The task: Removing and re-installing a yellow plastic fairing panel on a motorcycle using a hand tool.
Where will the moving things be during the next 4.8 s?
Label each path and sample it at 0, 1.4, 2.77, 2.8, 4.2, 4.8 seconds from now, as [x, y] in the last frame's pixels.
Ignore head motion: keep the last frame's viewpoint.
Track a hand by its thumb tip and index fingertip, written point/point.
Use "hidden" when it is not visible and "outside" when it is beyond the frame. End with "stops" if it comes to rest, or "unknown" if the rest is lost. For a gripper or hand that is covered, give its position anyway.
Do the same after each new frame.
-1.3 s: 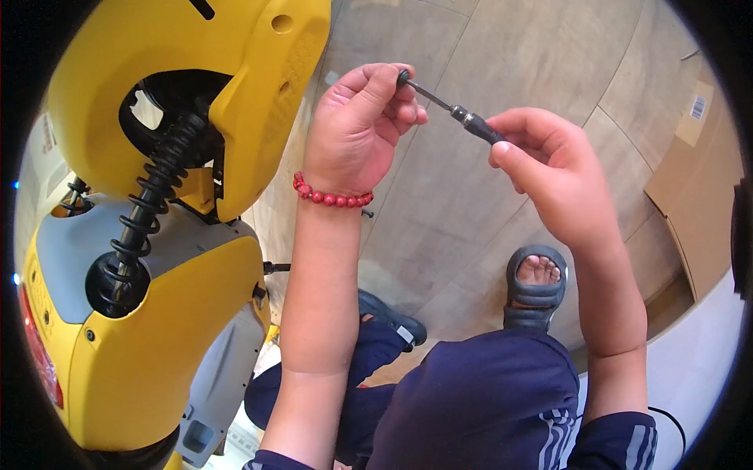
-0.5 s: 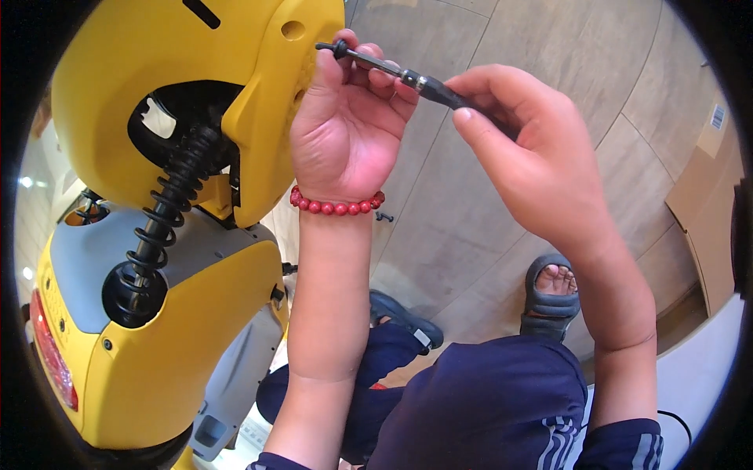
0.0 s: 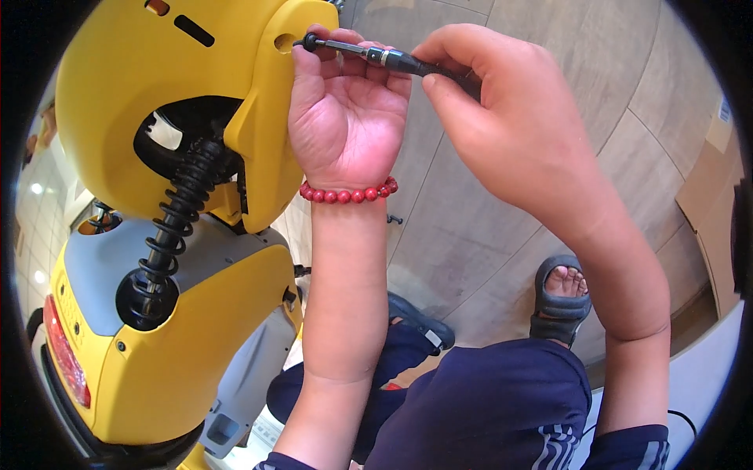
black screwdriver handle: [414, 66] [483, 129] [520, 150] [521, 149] [507, 139] [508, 143]
dark screwdriver bit: [341, 46] [412, 114] [472, 151] [474, 152] [378, 198] [378, 198]
short black screw: [306, 42] [373, 107] [458, 222] [458, 220] [451, 210] [451, 210]
left hand: [289, 50]/[312, 28] [365, 117]/[388, 96] [470, 223]/[459, 217] [469, 222]/[458, 216] [420, 176]/[412, 167] [409, 211]/[401, 208]
right hand: [436, 79]/[427, 63] [502, 143]/[492, 127] [532, 157]/[528, 146] [532, 156]/[529, 146] [510, 152]/[507, 157] [513, 159]/[508, 162]

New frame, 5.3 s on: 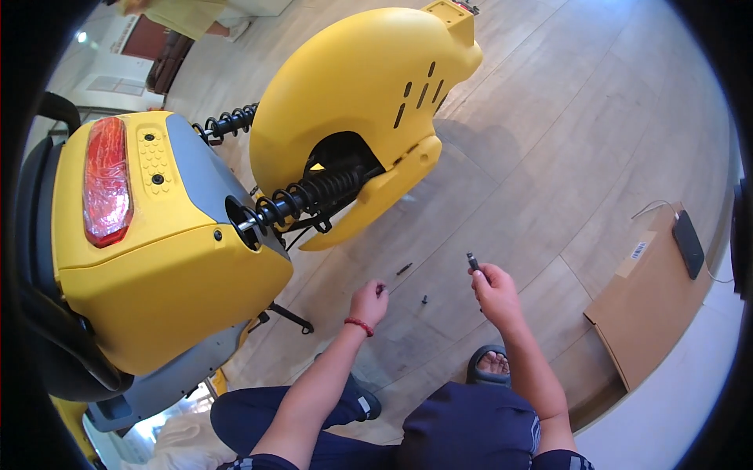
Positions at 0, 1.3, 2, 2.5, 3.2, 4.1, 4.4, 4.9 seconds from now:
black screwdriver handle: [474, 264] [534, 303] [555, 317] [534, 290] [498, 268] [562, 364] [559, 360] [554, 352]
long black screw: [380, 288] [392, 267] hidden hidden [374, 236] [385, 253] stops
long yellow fairing panel: [382, 196] [458, 272] [455, 204] [449, 195] stops
left hand: [386, 294]/[379, 287] [396, 282]/[401, 274] [398, 226]/[404, 228] [391, 222]/[400, 212] [380, 235]/[385, 237] [385, 255]/[382, 245] [409, 262]/[406, 254] [403, 330]/[402, 303]
right hand: [475, 273]/[470, 274] [527, 304]/[531, 294] [547, 316]/[549, 310] [525, 291]/[526, 285] [489, 273]/[491, 267] [563, 368]/[566, 355] [555, 356]/[560, 351] [556, 350]/[559, 347]

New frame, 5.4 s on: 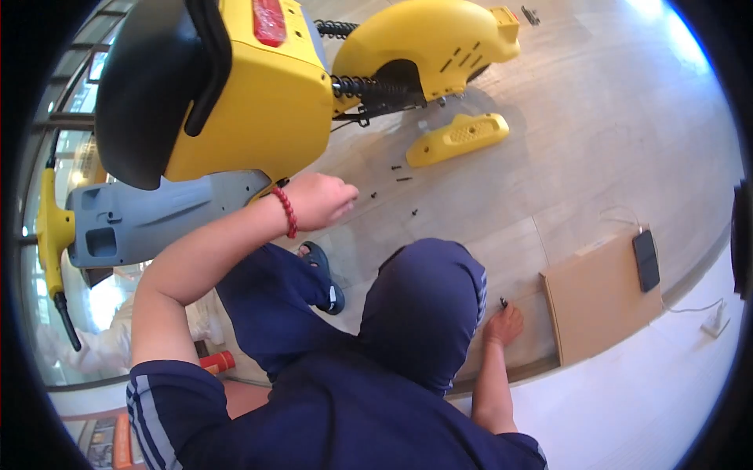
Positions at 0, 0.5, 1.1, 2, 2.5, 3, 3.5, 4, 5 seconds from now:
black screwdriver handle: [504, 304] [501, 316] [505, 308] [514, 375] [517, 436] [687, 290] [718, 148] outside [387, 56]
left hand: [349, 213]/[349, 206] [316, 230]/[313, 227] [304, 297]/[305, 297] [125, 105]/[133, 69] [184, 69]/[185, 57] [198, 68]/[201, 57] outside outside [581, 103]/[568, 122]
right hand: [503, 311]/[509, 304] [500, 321]/[506, 313] [500, 319]/[508, 311] [422, 387]/[417, 389] [505, 436]/[501, 435] [675, 294]/[673, 301] [716, 157]/[717, 163] outside [390, 58]/[393, 55]

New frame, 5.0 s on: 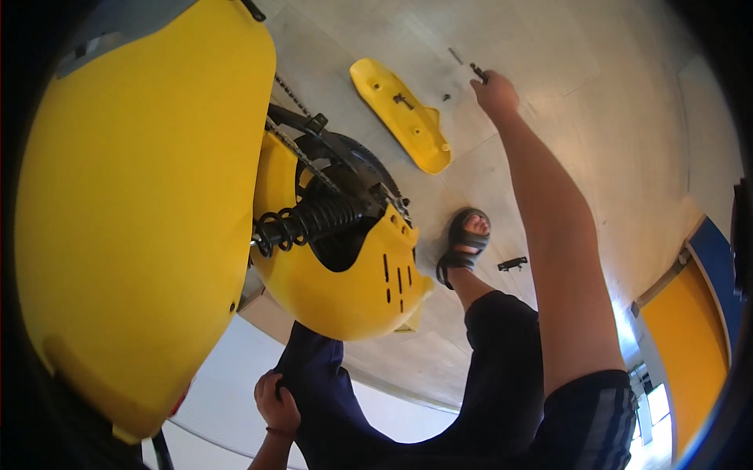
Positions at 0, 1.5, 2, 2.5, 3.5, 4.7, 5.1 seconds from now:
black screwdriver handle: [480, 74] outside hidden hidden hidden hidden hidden
metal screwdriver bit: [455, 55] [373, 245] [298, 248] [204, 251] [345, 299] [351, 105] [363, 130]
right hand: [472, 83]/[483, 81] outside unknown

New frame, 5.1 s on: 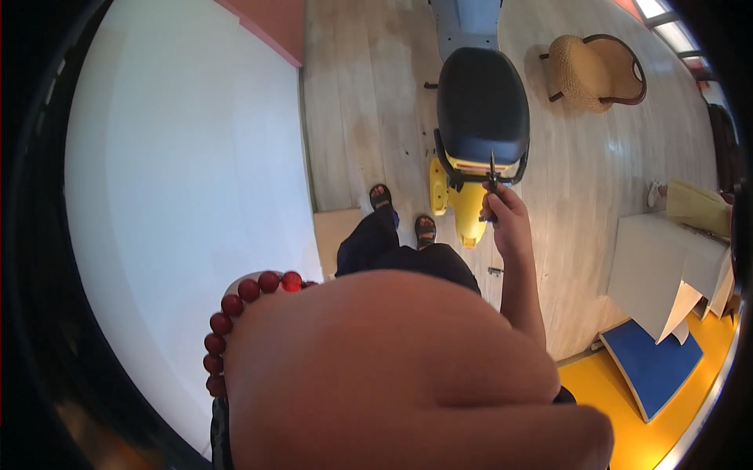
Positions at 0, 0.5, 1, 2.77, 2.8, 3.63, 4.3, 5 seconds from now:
black screwdriver handle: [492, 190] [486, 163] [523, 134] [329, 156] [329, 156] [395, 197] [429, 204] [444, 193]
metal screwdriver bit: [492, 164] [488, 135] [530, 112] [338, 167] [337, 166] [403, 204] [437, 211] hidden
left hand: [398, 343]/[391, 293] [415, 196]/[455, 152] [417, 71]/[435, 69] [396, 49]/[397, 52] [395, 48]/[396, 51] [418, 126]/[419, 128] [434, 149]/[435, 151] [450, 192]/[464, 195]
right hand: [490, 196]/[483, 185] [483, 165]/[478, 155] [519, 136]/[517, 128] [339, 155]/[335, 154] [340, 156]/[335, 153] [401, 195]/[402, 191] [435, 199]/[429, 204] [454, 206]/[454, 201]

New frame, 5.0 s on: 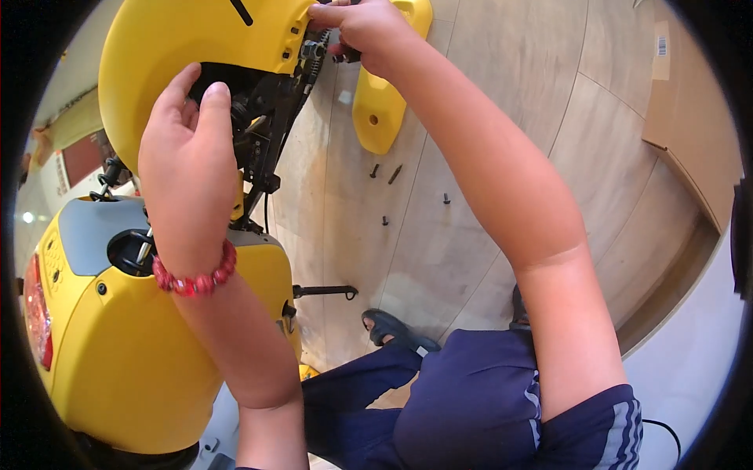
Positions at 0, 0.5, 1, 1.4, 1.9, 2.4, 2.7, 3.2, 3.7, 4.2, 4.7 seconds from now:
black screwdriver handle: [349, 52] [332, 54] [333, 56] [333, 56] [336, 55] [332, 52] [331, 57] [334, 56] [336, 56] [334, 57] [345, 51]
yellow rear fender: [188, 33] [185, 26] [179, 26] [175, 27] [173, 35] [156, 44] [168, 41] [168, 35] [248, 42] [153, 21] [136, 44]
left hand: [209, 78]/[183, 68] [198, 56]/[191, 48] [248, 52]/[225, 45] [239, 55]/[227, 64] [209, 53]/[203, 79] [226, 54]/[214, 79] [237, 60]/[221, 86] [196, 52]/[201, 74] outside [286, 27]/outside [281, 64]/outside
right hand: [314, 9]/[314, 24] [299, 7]/[301, 12] [295, 5]/[296, 12] [297, 3]/[299, 10] [298, 6]/[301, 11] [299, 2]/[298, 8] [297, 5]/[300, 10] [297, 2]/[302, 8] [298, 3]/[304, 6] [297, 7]/[301, 11] outside/[302, 7]

